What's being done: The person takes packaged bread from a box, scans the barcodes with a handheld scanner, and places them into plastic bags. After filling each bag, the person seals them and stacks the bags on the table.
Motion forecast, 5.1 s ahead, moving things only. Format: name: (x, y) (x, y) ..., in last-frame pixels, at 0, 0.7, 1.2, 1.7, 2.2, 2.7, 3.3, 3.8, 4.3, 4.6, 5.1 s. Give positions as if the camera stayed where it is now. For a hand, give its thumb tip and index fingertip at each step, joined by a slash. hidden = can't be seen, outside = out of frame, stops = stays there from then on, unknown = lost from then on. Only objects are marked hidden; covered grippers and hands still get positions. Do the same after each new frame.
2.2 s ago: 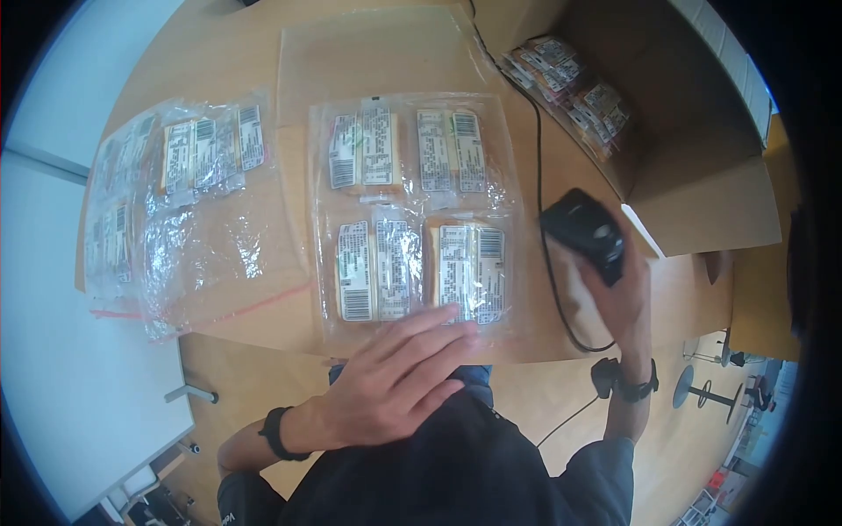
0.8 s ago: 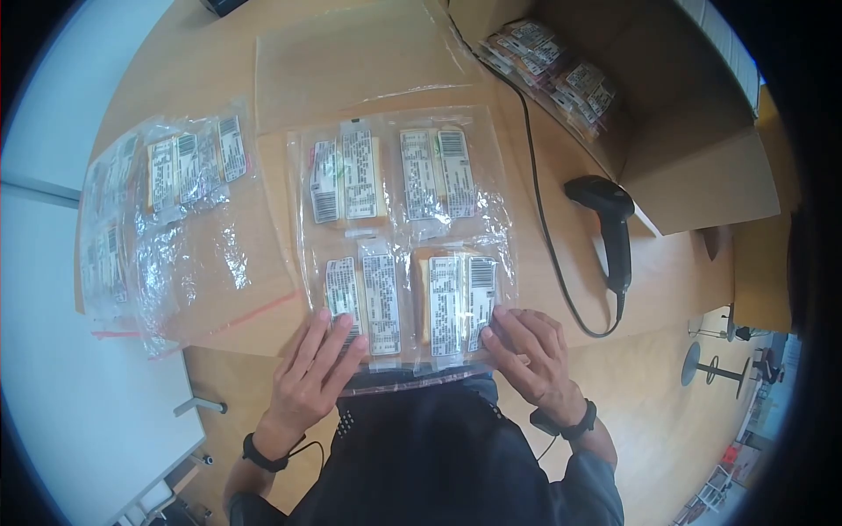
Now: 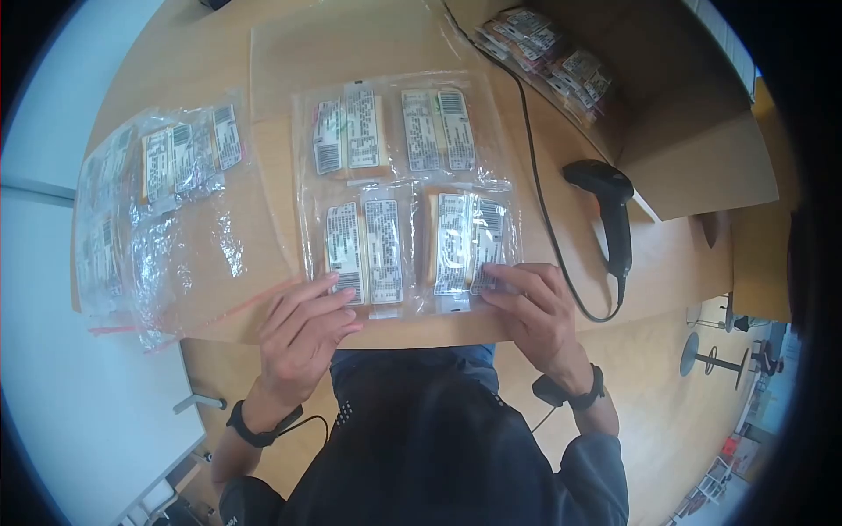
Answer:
clear zip bag with four bread packs: (403, 195) (404, 194) (406, 191) (403, 195) (402, 222) (396, 234) (382, 235) (394, 219) (98, 223) stops
left hand: (352, 324)/(349, 314) (356, 319)/(348, 306) (389, 357)/(363, 295) (386, 389)/(383, 372) (390, 388)/(420, 361) (370, 334)/(389, 316) (376, 335)/(388, 317) (355, 338)/(379, 333) (81, 315)/(99, 302) (82, 293)/(94, 292) (80, 296)/(97, 297)
right hand: (493, 315)/(488, 298) (496, 296)/(497, 283) (507, 299)/(493, 283) (487, 323)/(476, 304) (479, 368)/(467, 350) (457, 325)/(455, 279) (468, 186)/(474, 154) (477, 141)/(487, 124) (100, 117)/(124, 83) (104, 136)/(114, 125) (120, 109)/(124, 98)

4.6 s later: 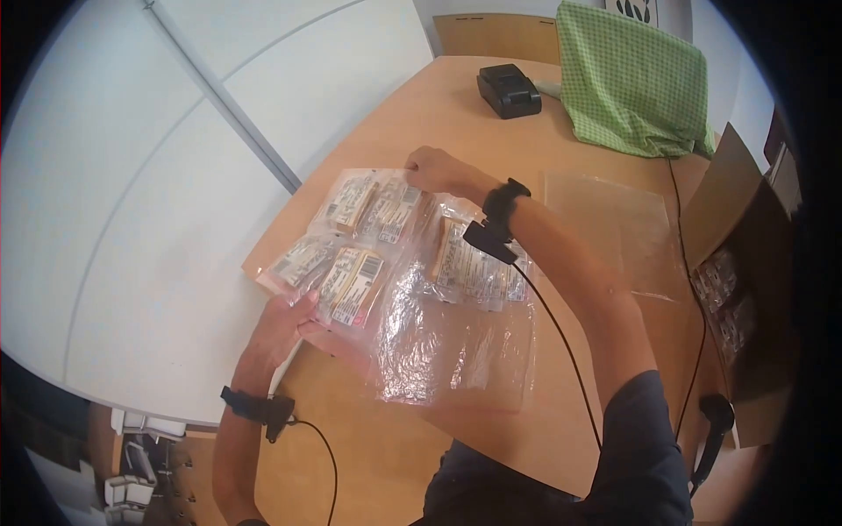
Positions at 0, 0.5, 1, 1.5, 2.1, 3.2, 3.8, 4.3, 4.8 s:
clear zip bag with red strip and bread packs: (463, 308) (463, 308) (463, 308) (463, 308) (463, 308) (486, 357) (570, 386) (571, 376) (592, 386)
clear plastic bag: (613, 233) (613, 233) (611, 226) (619, 269) (607, 328) (603, 224) stops
left hand: (310, 292)/(316, 296) (301, 290)/(312, 300) (445, 439)/(451, 432) (599, 450)/(612, 422) (597, 425)/(605, 390) (488, 476)/(503, 438) (557, 480)/(603, 434) (586, 418)/(601, 364) (591, 447)/(592, 437)
right hand: (403, 182)/(412, 177) (428, 171)/(431, 161) (595, 251)/(598, 241) (612, 270)/(619, 270) (643, 358)/(647, 341) (554, 329)/(565, 325) (642, 283)/(643, 264) (655, 272)/(655, 266) (586, 514)/(581, 495)

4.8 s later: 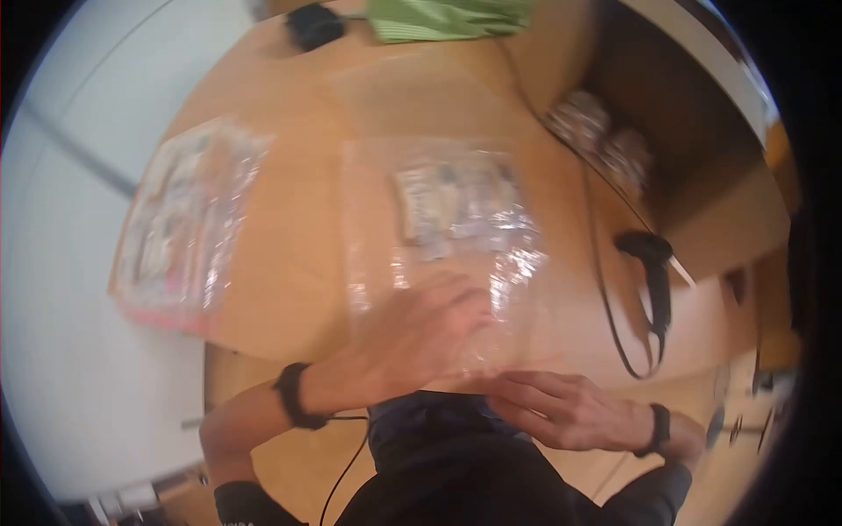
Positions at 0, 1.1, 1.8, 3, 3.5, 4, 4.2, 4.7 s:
clear zip bag with red strip and bread packs: (447, 256) (457, 255) (441, 250) (441, 250) (451, 262) (457, 256) (470, 251) (468, 215)
wrapped bread pack with barcode: hidden (638, 157) (582, 280) (518, 305) (534, 431) (425, 308) (432, 312) (415, 301)
wrapped bread pack with barcode: hidden hidden hidden hidden hidden hidden (612, 125) (579, 121)
left hand: (484, 332)/(477, 319) (448, 284)/(454, 220) (556, 278)/(554, 252) (509, 312)/(505, 291) (434, 330)/(431, 316) (431, 333)/(438, 320) (442, 359)/(448, 310) (430, 366)/(446, 316)
right hand: (528, 418)/(504, 397) (647, 183)/(648, 172) (655, 311)/(682, 273) (621, 325)/(666, 258) (562, 431)/(558, 421) (475, 380)/(447, 340) (506, 367)/(493, 346) (577, 135)/(578, 111)

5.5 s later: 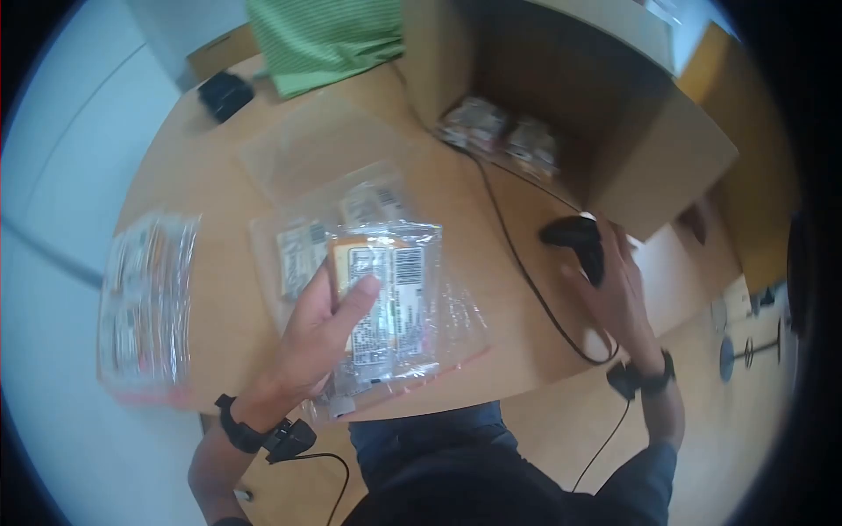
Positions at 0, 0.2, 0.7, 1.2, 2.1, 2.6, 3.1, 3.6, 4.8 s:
black handheld barcode scanner: (583, 245) (577, 247) (517, 294) (576, 250) stops
clear zip bag with red strip and bread packs: (342, 250) (342, 250) (342, 250) (342, 250) (359, 294) (368, 310) (373, 322) (373, 315) (365, 321)
wrapped bread pack with barcode: (315, 347) (315, 347) (315, 347) (315, 347) (315, 347) (327, 373) (335, 375) (333, 364) (320, 362)
wrapped bread pack with barcode: (385, 305) (399, 288) (459, 289) (432, 310) (409, 336) (405, 344) (393, 362) (394, 349) (376, 364)
left hand: (381, 281)/(388, 257) (386, 258)/(389, 236) (429, 267)/(432, 246) (399, 281)/(422, 273) (402, 359)/(399, 351) (342, 439)/(344, 417) (343, 444)/(335, 419) (319, 430)/(322, 416) (314, 422)/(338, 413)
right hand: (574, 266)/(599, 212) (570, 272)/(583, 215) (532, 326)/(535, 243) (549, 315)/(578, 236) (449, 409)/(436, 398) (476, 410)/(463, 369) (474, 407)/(463, 396) (487, 384)/(470, 379) (459, 409)/(462, 400)

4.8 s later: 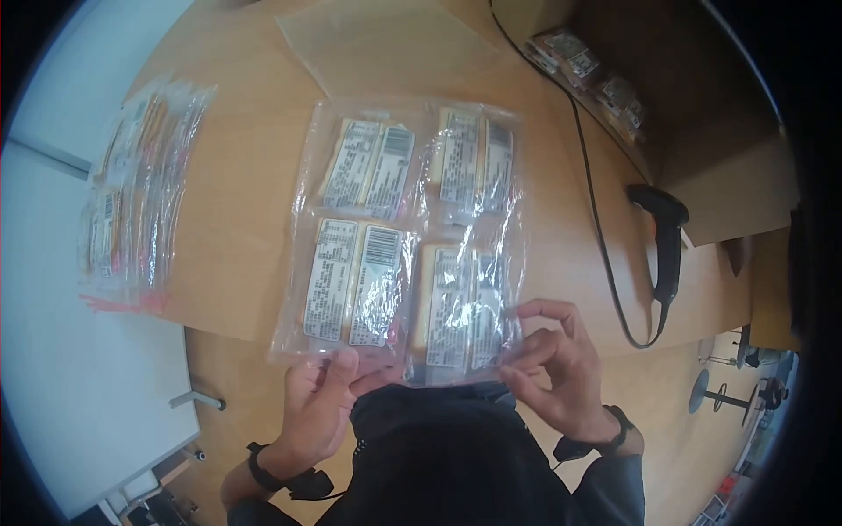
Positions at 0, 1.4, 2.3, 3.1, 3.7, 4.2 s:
black handheld barcode scanner: (666, 230) (666, 230) (666, 230) (666, 230) (680, 222) (642, 239)
clear zip bag with red strip and bread packs: (410, 237) (113, 192) (127, 189) stops
clear plastic bag: (392, 50) (392, 50) (393, 195) (555, 123) stops
wrapped bread pack with barcode: (355, 283) (81, 234) hidden hidden hidden hidden
wrapped bread pack with barcode: (462, 306) (113, 233) (43, 252) hidden hidden hidden
wrapped bread pack with barcode: (621, 103) (621, 103) (621, 103) (637, 98) (585, 178) (579, 183)
left hand: (331, 363)/(360, 352) (72, 272)/(87, 276) (447, 269)/(450, 196) (570, 177)/(552, 158) (596, 165)/(583, 166) (582, 174)/(575, 168)
right hand: (509, 372)/(519, 362) (189, 55)/(195, 49) outside (652, 147)/(649, 117) (667, 242)/(690, 204) (634, 281)/(666, 196)

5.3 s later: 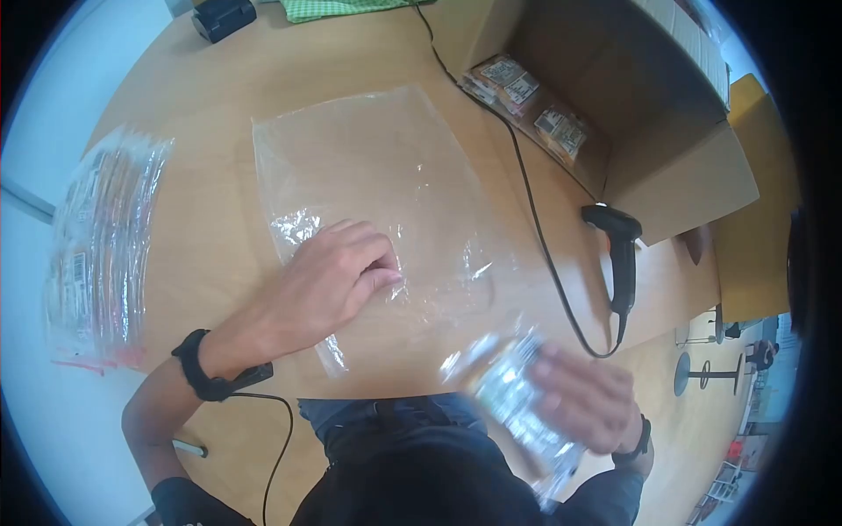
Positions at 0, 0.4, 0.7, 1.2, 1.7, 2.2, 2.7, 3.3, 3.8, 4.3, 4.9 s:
black handheld barcode scanner: (621, 246) (621, 246) (621, 246) (621, 246) (621, 246) (627, 245) (509, 316) (604, 237) (628, 255) stops
clear plastic bag: (384, 217) (382, 245) (370, 244) (387, 239) (381, 215) (381, 215) (381, 215) (381, 215) (381, 215) (384, 243) (380, 237)
wrapped bread pack with barcode: (520, 405) (363, 251) (354, 242) (305, 174) stops
wrapped bread pack with barcode: (560, 131) (560, 131) (560, 131) (560, 131) (568, 135) (485, 223) (477, 215) (455, 194) (599, 268) (426, 369) (407, 146)
left hand: (395, 286)/(383, 275) (370, 312)/(367, 301) (429, 425)/(411, 372) (432, 430)/(433, 363) (467, 455)/(462, 367) (471, 163)/(497, 184) (473, 166)/(497, 192) (433, 136)/(463, 152) (448, 319)/(447, 274) (372, 326)/(373, 316) (414, 418)/(411, 372)
right hand: (538, 399)/(542, 380) (433, 361)/(404, 324) (414, 351)/(388, 298) (471, 353)/(473, 344) (567, 165)/(568, 152) (624, 267)/(651, 241) (524, 356)/(544, 246) (597, 258)/(624, 217) (580, 323)/(596, 284) (459, 384)/(440, 367) (427, 308)/(418, 268)

